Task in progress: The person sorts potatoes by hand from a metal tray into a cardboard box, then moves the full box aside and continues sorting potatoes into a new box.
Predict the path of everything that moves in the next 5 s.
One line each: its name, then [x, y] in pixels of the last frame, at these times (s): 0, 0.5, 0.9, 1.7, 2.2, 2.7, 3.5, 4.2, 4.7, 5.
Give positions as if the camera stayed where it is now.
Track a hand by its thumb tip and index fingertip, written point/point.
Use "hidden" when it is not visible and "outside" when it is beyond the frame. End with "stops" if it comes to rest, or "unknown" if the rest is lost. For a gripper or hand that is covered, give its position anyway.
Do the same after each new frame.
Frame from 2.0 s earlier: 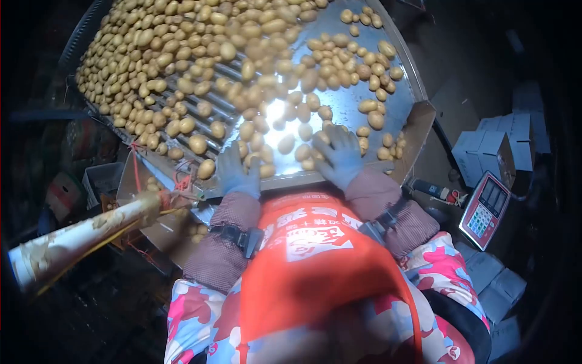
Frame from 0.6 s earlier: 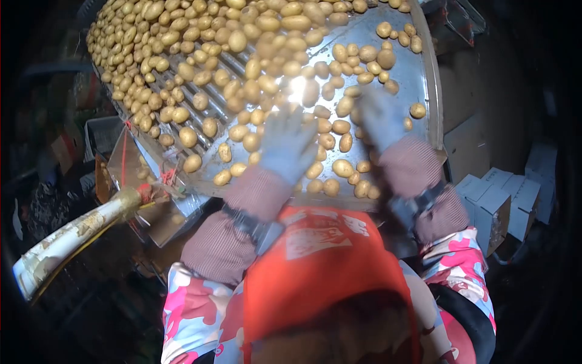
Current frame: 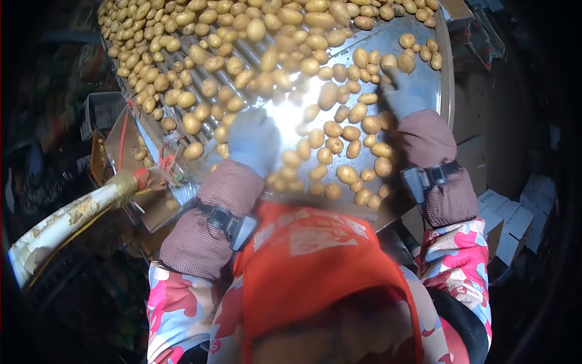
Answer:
handful of small yellow potatoes: hidden hidden hidden [318, 171] [311, 172] [291, 180] [281, 206] [286, 194] [297, 188] [299, 184]
left hand: [279, 133]/[277, 120] [346, 153]/[352, 145] [332, 163]/[339, 155] [333, 176]/[336, 157] [308, 155]/[323, 149] [278, 160]/[298, 155] [280, 193]/[299, 190] [305, 194]/[304, 184] [313, 189]/[317, 179] [320, 192]/[319, 177]
right hand: [386, 82]/[389, 68] [371, 89]/[362, 72] [364, 85]/[360, 73] [416, 49]/[414, 36] [402, 77]/[404, 71] [342, 96]/[346, 90] [335, 182]/[335, 163] [360, 140]/[358, 128] [393, 151]/[396, 140] [389, 145]/[393, 139]

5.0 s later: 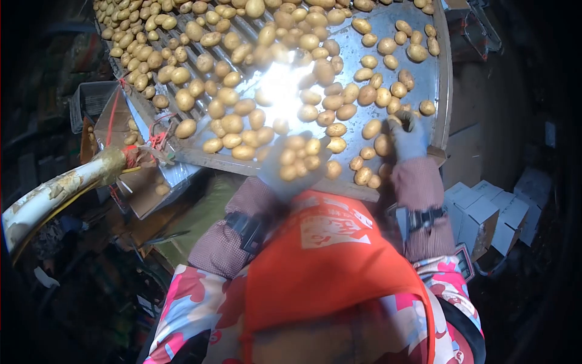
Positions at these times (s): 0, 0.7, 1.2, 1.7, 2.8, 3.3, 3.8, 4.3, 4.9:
handful of small yellow potatoes: [299, 157] [280, 163] [248, 180] [188, 228] hidden hidden hidden hidden hidden
handful of yellow potatoes: hidden hidden hidden hidden [281, 138] [237, 171] [79, 186] hidden hidden
large oval tan potato: [324, 72] [324, 72] [324, 72] [324, 72] [324, 72] [324, 72] [324, 72] [324, 72] [327, 90]
left hand: [322, 166]/[320, 150] [271, 153]/[281, 154] [238, 172]/[244, 171] [183, 240]/[186, 243] [273, 136]/[292, 128] [222, 153]/[242, 144] [103, 215]/[105, 202] [184, 174]/[208, 177] [224, 128]/[245, 133]
right hand: [390, 122]/[394, 116] [367, 88]/[355, 66] [345, 81]/[342, 70] [328, 110]/[318, 97] [284, 142]/[282, 116] [281, 82]/[289, 53] [249, 174]/[233, 154] [266, 160]/[261, 136] [337, 107]/[335, 94]

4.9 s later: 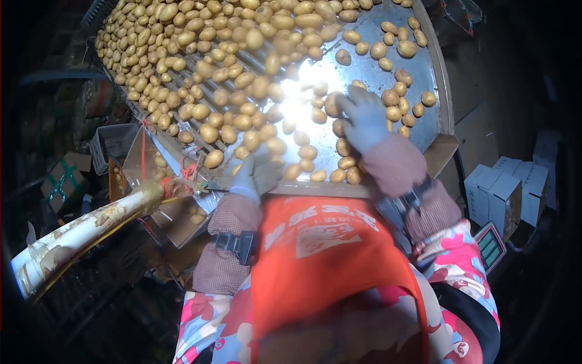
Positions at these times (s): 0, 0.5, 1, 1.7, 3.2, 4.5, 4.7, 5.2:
large oval tan potato: [335, 104] [289, 168] [275, 174] hidden hidden hidden hidden hidden
left hand: [250, 153]/[269, 155] [275, 148]/[296, 147] [277, 162]/[293, 155] [177, 221]/[179, 214] [191, 222]/[189, 218] [277, 158]/[284, 153] [256, 123]/[268, 125] [281, 57]/[275, 52]
right hand: [345, 117]/[341, 106] [332, 146]/[326, 124] [344, 160]/[335, 144] [284, 142]/[275, 120] [212, 139]/[205, 126] [280, 77]/[280, 59] [278, 72]/[279, 60] [333, 36]/[324, 40]

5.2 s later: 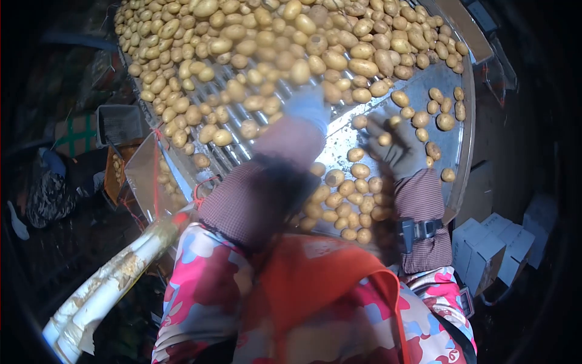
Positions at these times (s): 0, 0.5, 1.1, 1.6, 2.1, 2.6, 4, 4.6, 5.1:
handful of small yellow potatoes: [385, 139] hidden hidden hidden [405, 138] [386, 193] hidden [321, 234] [267, 257]
left hand: [326, 105]/[320, 94] [332, 115]/[339, 106] [348, 108]/[352, 97] [356, 111]/[358, 97] [350, 108]/[356, 98] [365, 146]/[360, 146] [339, 194]/[357, 193] [320, 220]/[330, 211] [249, 243]/[263, 241]
right hand: [396, 117]/[383, 114] [387, 79]/[380, 60] [385, 77]/[383, 60] [376, 85]/[379, 71] [406, 123]/[398, 119] [388, 184]/[377, 176] [349, 236]/[349, 222] [393, 185]/[396, 169] [346, 222]/[343, 210]

